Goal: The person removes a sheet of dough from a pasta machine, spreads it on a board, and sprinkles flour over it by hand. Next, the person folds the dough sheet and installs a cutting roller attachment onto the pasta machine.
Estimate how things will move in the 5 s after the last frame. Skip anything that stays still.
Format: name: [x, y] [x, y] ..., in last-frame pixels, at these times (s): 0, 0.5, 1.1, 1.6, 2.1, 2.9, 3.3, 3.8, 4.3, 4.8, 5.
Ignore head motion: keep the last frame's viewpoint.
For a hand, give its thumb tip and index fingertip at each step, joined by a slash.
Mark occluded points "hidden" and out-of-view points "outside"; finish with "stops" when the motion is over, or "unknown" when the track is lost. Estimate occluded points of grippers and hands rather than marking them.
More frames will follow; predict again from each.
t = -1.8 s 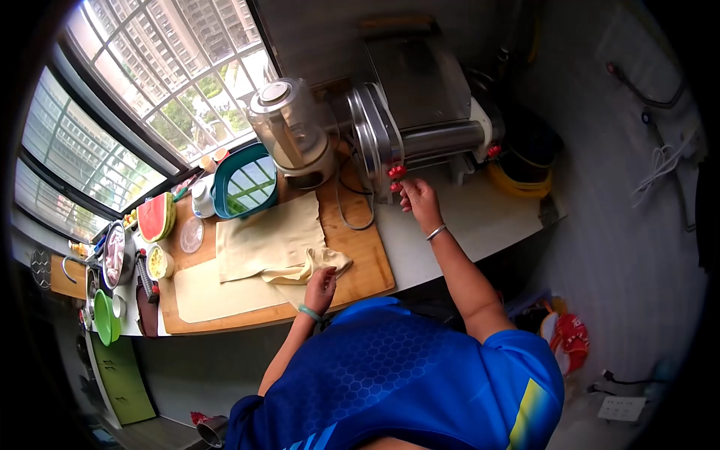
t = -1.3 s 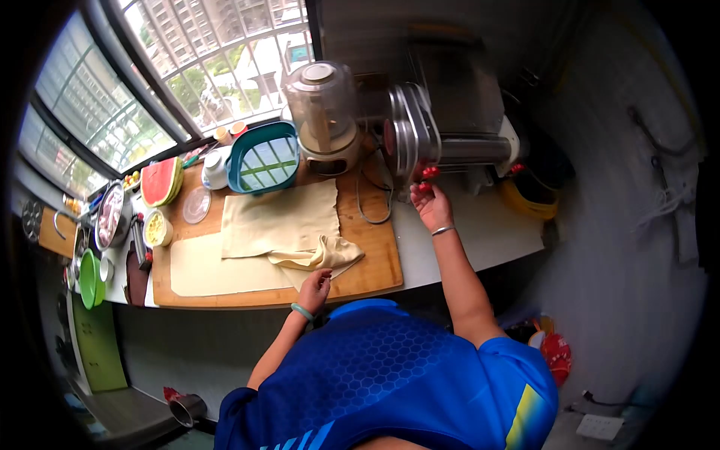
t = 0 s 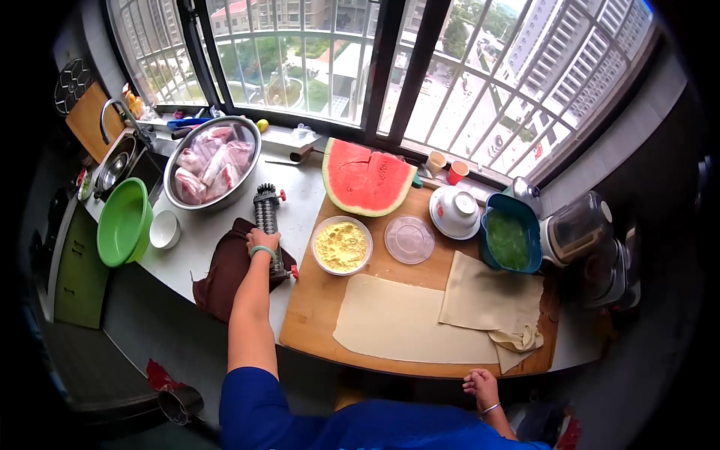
metal cutting roller attachment with red knobs: [269, 231] [256, 235] [370, 349] [572, 382] [600, 380] [605, 336] [605, 327] [606, 319] [609, 315] [614, 313] [617, 311]
left hand: [277, 234]/[256, 232] [264, 233]/[265, 243] [407, 387]/[396, 369] [565, 397]/[571, 379] [604, 314]/[599, 309] [602, 307]/[597, 310] [601, 309]/[604, 300] [613, 309]/[628, 295] [613, 308]/[628, 295] [609, 307]/[626, 294] [607, 305]/[626, 293]
right hand: [475, 373]/[471, 373] [466, 379]/[463, 379] [406, 381]/[397, 354] [572, 382]/[570, 380] [603, 377]/[602, 375] [608, 330]/[606, 327] [608, 321]/[605, 318] [607, 312]/[604, 309] [608, 309]/[604, 306] stops

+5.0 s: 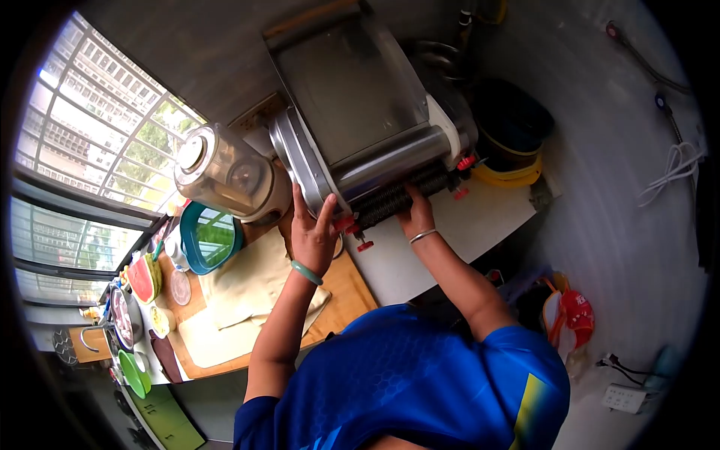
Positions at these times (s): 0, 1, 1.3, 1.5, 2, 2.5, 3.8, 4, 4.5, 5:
metal cutting roller attachment with red knobs: [399, 199] [401, 202] [393, 184] [392, 186] stops
left hand: [339, 223]/[332, 193] [344, 226]/[332, 194] [340, 227]/[331, 195] [333, 233]/[314, 203] [338, 238]/[329, 233] [341, 234]/[321, 230] stops
right hand: [406, 182]/[404, 174] [477, 185]/[477, 179] [450, 184]/[449, 188] [424, 210]/[425, 218] [358, 226]/[357, 223] [361, 233]/[361, 225] [345, 231]/[355, 232] [349, 226]/[358, 228] stops

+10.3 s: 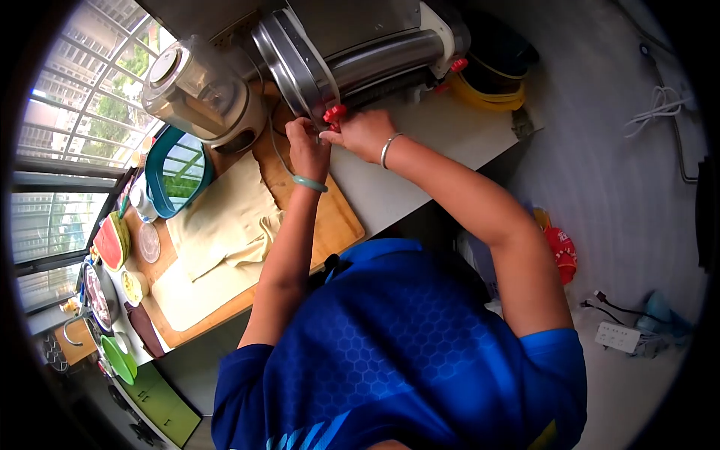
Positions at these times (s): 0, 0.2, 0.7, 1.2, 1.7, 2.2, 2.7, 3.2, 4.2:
left hand: [327, 132]/[311, 124] [327, 133]/[312, 124] [329, 131]/[313, 123] [326, 131]/[311, 123] [332, 182]/[322, 171] [329, 223]/[318, 213] [322, 223]/[312, 213] [323, 226]/[314, 216] [327, 236]/[319, 223]
right hand: [329, 130]/[342, 130] [329, 131]/[340, 128] [330, 127]/[342, 132] [330, 129]/[340, 133] [445, 95]/[452, 97] [433, 89]/[444, 93] [442, 84]/[438, 96] [445, 81]/[441, 89] [440, 79]/[435, 79]

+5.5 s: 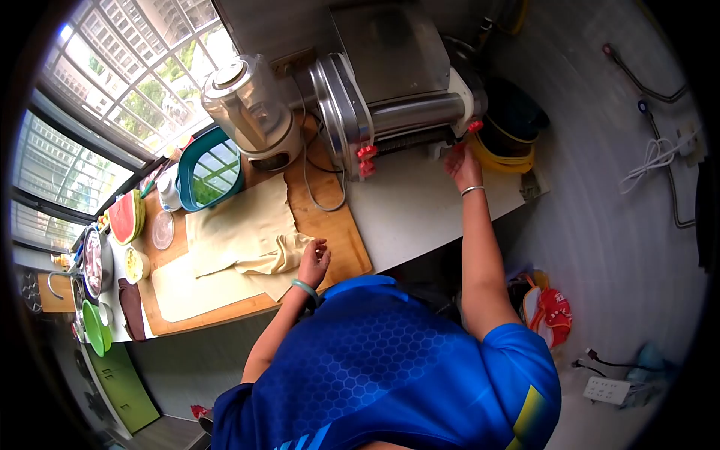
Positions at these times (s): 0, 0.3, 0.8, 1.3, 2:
left hand: [329, 252]/[324, 241] [330, 254]/[326, 243] [314, 266]/[309, 255] [293, 264]/[291, 254] [298, 260]/[296, 249]
right hand: [461, 146]/[456, 148] [408, 164]/[405, 165] [365, 166]/[363, 168] [367, 168]/[363, 169] [370, 171]/[364, 173]

